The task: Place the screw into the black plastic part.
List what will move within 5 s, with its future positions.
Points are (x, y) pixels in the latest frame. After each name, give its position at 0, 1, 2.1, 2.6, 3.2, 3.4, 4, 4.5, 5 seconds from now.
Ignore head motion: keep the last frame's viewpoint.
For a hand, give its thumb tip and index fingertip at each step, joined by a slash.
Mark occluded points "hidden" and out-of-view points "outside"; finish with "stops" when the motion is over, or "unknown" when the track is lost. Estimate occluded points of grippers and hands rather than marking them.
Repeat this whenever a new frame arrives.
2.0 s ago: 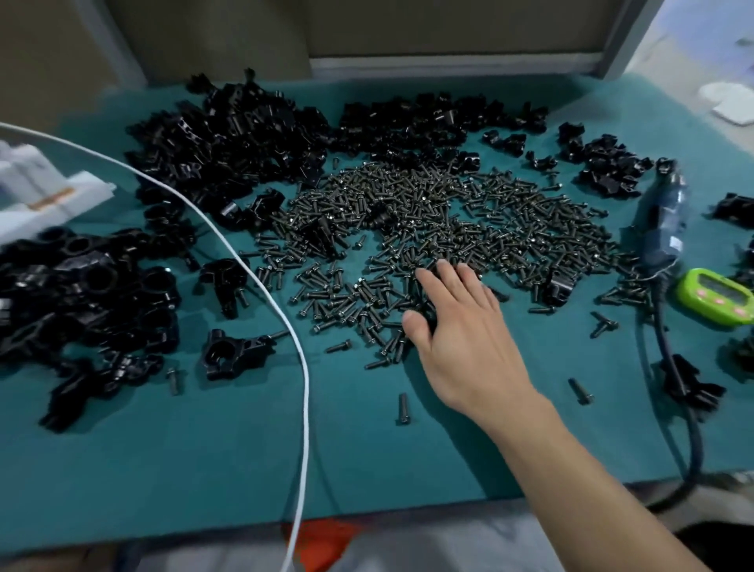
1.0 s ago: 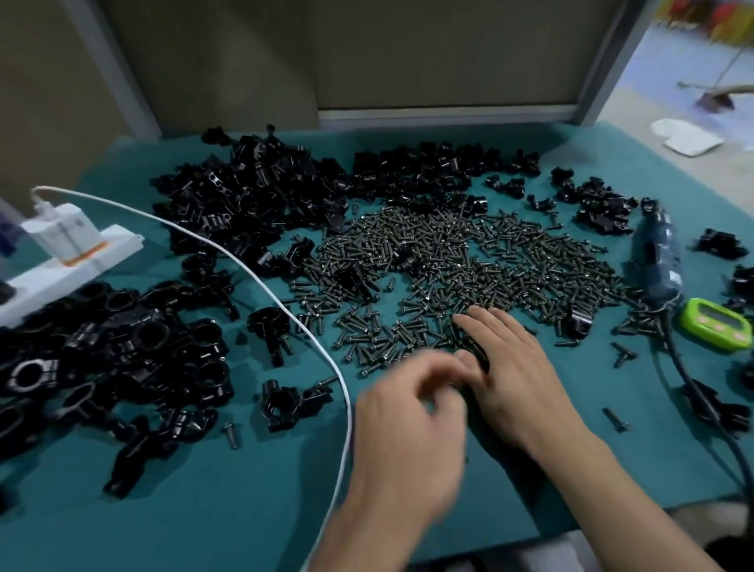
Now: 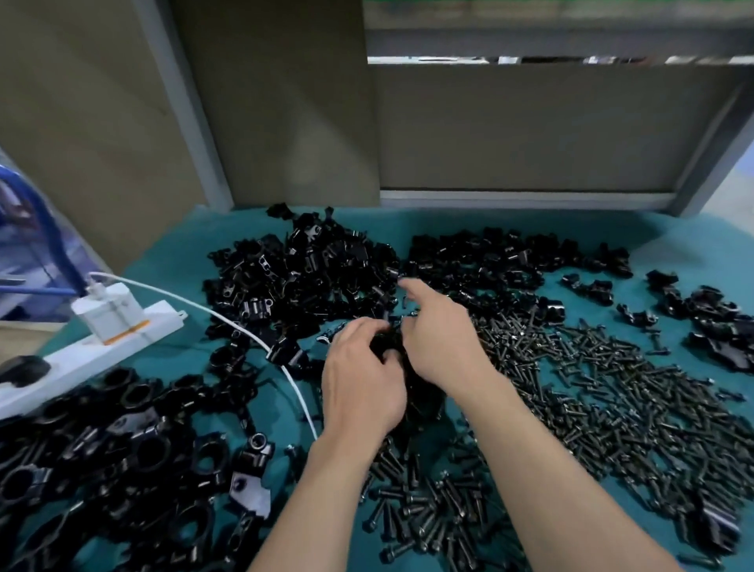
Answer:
small black plastic clamp cap: hidden hidden hidden hidden (418, 397) (421, 387) (432, 358) (428, 365) (420, 378)
small black plastic clamp cap: (385, 342) hidden (420, 382) (414, 361) (373, 344) (380, 347) (401, 345) (403, 348) (397, 349)
left hand: (383, 347)/(385, 318) (435, 355)/(439, 333) (433, 341)/(462, 367) (426, 324)/(424, 375) (380, 328)/(399, 336) (386, 330)/(400, 336) (396, 328)/(435, 334) (393, 327)/(436, 335) (382, 329)/(426, 337)
right hand: (408, 319)/(397, 281) (459, 362)/(451, 339) (445, 374)/(446, 365) (429, 353)/(422, 347) (409, 406)/(413, 360) (429, 385)/(433, 362) (421, 377)/(438, 351) (416, 378)/(434, 360) (433, 379)/(421, 355)

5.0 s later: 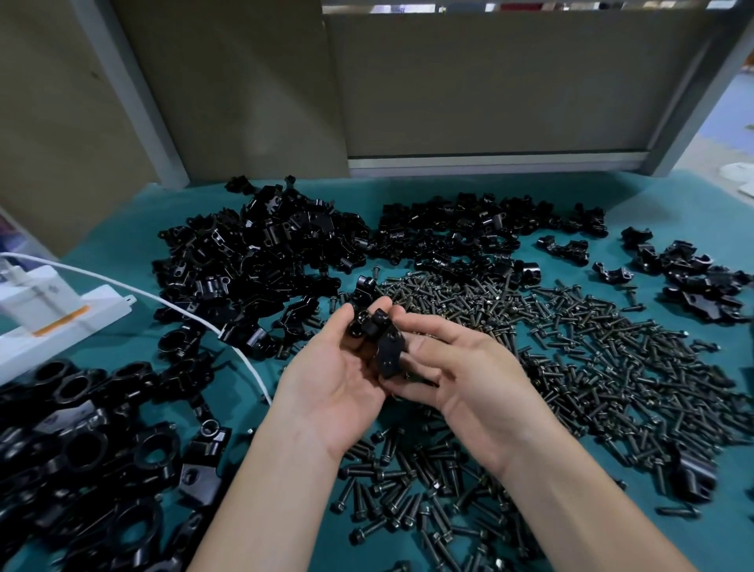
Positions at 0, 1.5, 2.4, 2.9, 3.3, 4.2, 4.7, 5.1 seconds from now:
small black plastic clamp cap: (390, 351) (420, 329) (421, 331) (421, 334) (423, 336) (405, 336) (431, 327) (412, 329)
small black plastic clamp cap: (368, 324) (376, 316) (368, 321) (377, 318) (380, 319) (367, 287) hidden hidden
left hand: (348, 303)/(395, 308) (366, 297)/(407, 303) (362, 299)/(401, 315) (362, 296)/(409, 299) (367, 302)/(412, 305) (378, 299)/(401, 279) (424, 350)/(408, 317) (408, 334)/(420, 312)
right hand: (404, 352)/(390, 327) (429, 340)/(439, 329) (421, 338)/(417, 302) (408, 341)/(405, 349) (411, 342)/(404, 331) (418, 344)/(401, 327) (433, 332)/(427, 325) (423, 334)/(429, 322)

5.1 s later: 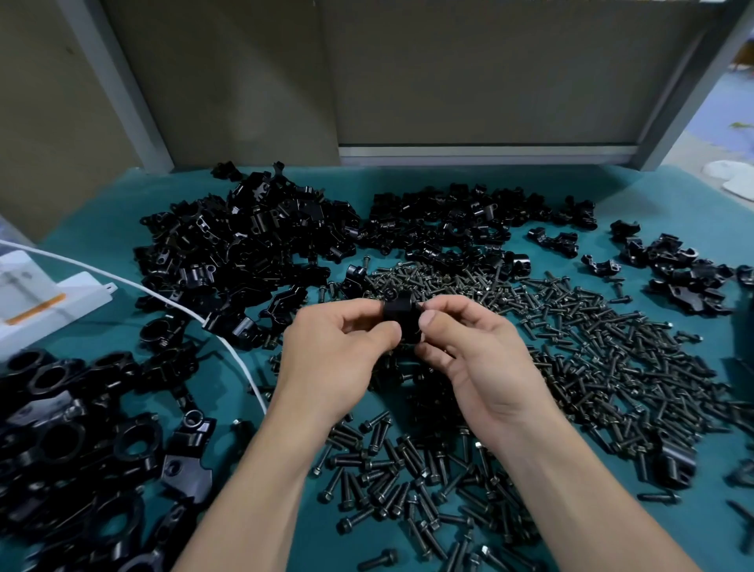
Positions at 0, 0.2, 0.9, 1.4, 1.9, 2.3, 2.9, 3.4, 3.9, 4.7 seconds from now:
black plastic bracket: hidden hidden hidden hidden (409, 365) (422, 304) (412, 307) (407, 310) (414, 325) (406, 308)
small black plastic clamp cap: (403, 318) (403, 321) (429, 297) (412, 320) (479, 282) (441, 291) (428, 298) (417, 305) (426, 322) (415, 302)
left hand: (398, 323)/(410, 301) (394, 330)/(430, 309) (431, 329)/(434, 290) (396, 335)/(400, 302) (420, 372)/(438, 339) (409, 324)/(423, 293) (422, 325)/(419, 296) (413, 313)/(405, 291) (420, 325)/(424, 296) (395, 301)/(414, 274)
right hand: (413, 324)/(420, 312) (414, 338)/(414, 296) (438, 300)/(437, 288) (410, 340)/(421, 325) (481, 288)/(475, 292) (449, 314)/(455, 289) (423, 331)/(434, 317) (405, 344)/(424, 328) (417, 351)/(411, 345) (398, 319)/(402, 312)

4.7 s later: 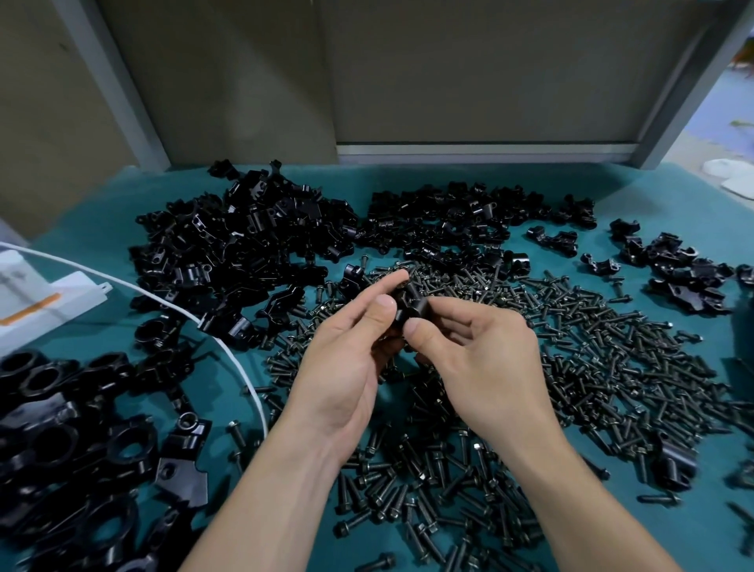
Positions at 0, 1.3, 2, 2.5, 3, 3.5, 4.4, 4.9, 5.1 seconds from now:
black plastic bracket: (403, 309) (442, 341) (406, 323) (407, 320) (407, 320) (415, 329) (407, 323) stops
small black plastic clamp cap: (412, 303) (454, 339) (417, 320) (418, 317) (418, 317) (427, 329) (427, 323) stops
dark metal screw: hidden hidden (488, 313) (471, 311) (473, 296) (433, 305) (437, 317) stops
left hand: (392, 302)/(411, 275) (438, 338)/(449, 333) (404, 316)/(414, 309) (401, 312)/(410, 304) (405, 314)/(418, 308) (416, 322)/(432, 311) (415, 327)/(428, 295) (419, 322)/(434, 294) (423, 326)/(433, 291)
right hand: (395, 320)/(399, 313) (514, 329)/(518, 346) (490, 314)/(485, 318) (470, 340)/(453, 293) (483, 293)/(457, 294) (446, 306)/(435, 298) (449, 309)/(439, 314) (455, 307)/(442, 306) (451, 305)/(438, 307)

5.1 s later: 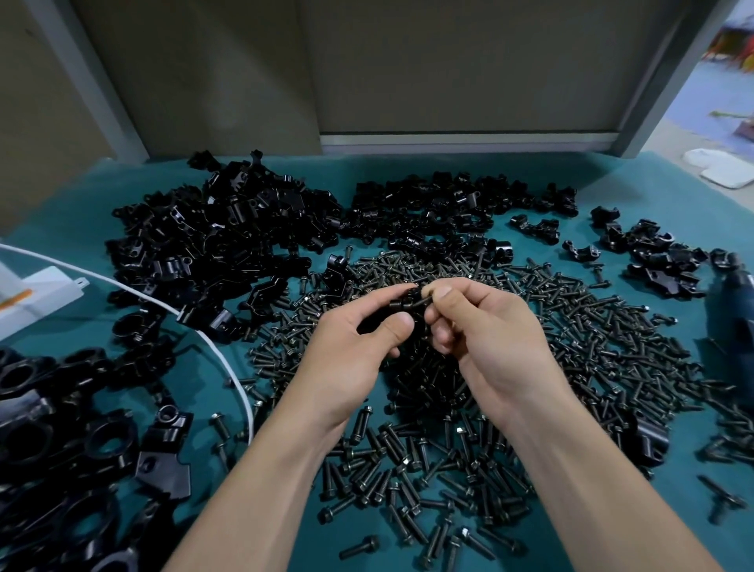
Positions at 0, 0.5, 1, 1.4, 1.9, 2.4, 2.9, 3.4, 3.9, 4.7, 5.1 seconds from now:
dark metal screw: (424, 301) (422, 300) hidden hidden hidden hidden hidden hidden hidden (425, 307) (443, 309)
left hand: (406, 313)/(416, 278) (414, 318)/(411, 285) (408, 307)/(399, 287) (415, 306)/(403, 280) (407, 306)/(394, 274) (410, 312)/(398, 279) (407, 304)/(406, 275) (404, 322)/(405, 270) (415, 319)/(415, 272) (418, 319)/(415, 273) (423, 322)/(422, 277)
right hand: (434, 291)/(421, 294) (431, 286)/(421, 290) (417, 294)/(412, 300) (419, 286)/(429, 310) (417, 297)/(414, 314) (422, 308)/(422, 319) (421, 306)/(417, 302) (423, 285)/(435, 341) (424, 283)/(430, 336) (434, 286)/(434, 333) (430, 293)/(434, 334)

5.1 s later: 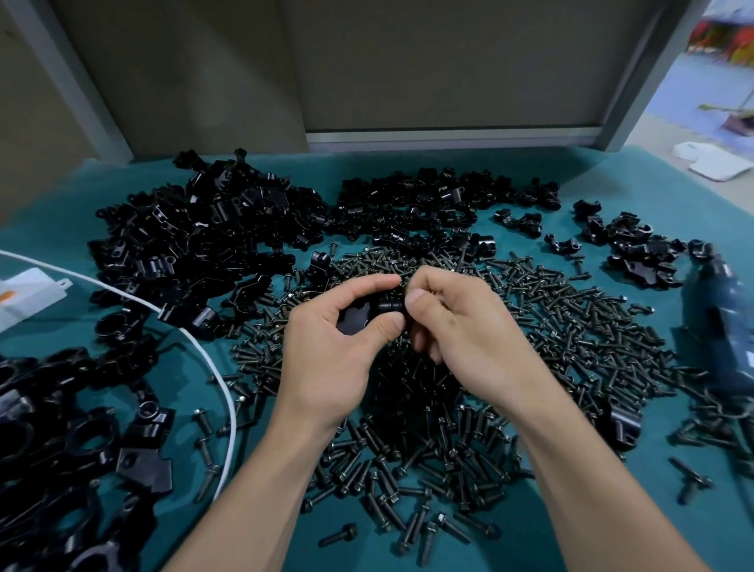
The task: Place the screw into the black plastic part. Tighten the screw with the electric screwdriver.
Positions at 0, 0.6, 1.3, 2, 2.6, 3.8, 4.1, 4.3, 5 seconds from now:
blue electric screwdriver: (723, 324) (723, 324) (728, 311) (615, 264) (424, 336) (430, 327) (473, 304) (500, 264) (494, 229)
black plastic bracket: (371, 309) (403, 318) (580, 334) (436, 293) (271, 297) (335, 332) (303, 314) (318, 313) (327, 315)
small black plastic clamp cap: (394, 303) (420, 311) (591, 340) (447, 292) (284, 286) (347, 324) (314, 307) (331, 311) (339, 308)
dark metal screw: (421, 301) (448, 303) hidden hidden hidden hidden hidden hidden hidden
left hand: (402, 314)/(400, 271) (437, 323)/(437, 298) (588, 323)/(574, 308) (446, 288)/(450, 276) (294, 289)/(293, 280) (357, 332)/(364, 323) (314, 306)/(324, 294) (327, 302)/(337, 296) (340, 310)/(354, 304)
right hand: (408, 286)/(413, 326) (468, 324)/(464, 309) (707, 345)/(732, 343) (602, 336)/(596, 298) (507, 336)/(447, 315) (421, 288)/(447, 307) (455, 284)/(479, 293) (446, 244)/(488, 245) (440, 245)/(436, 202)

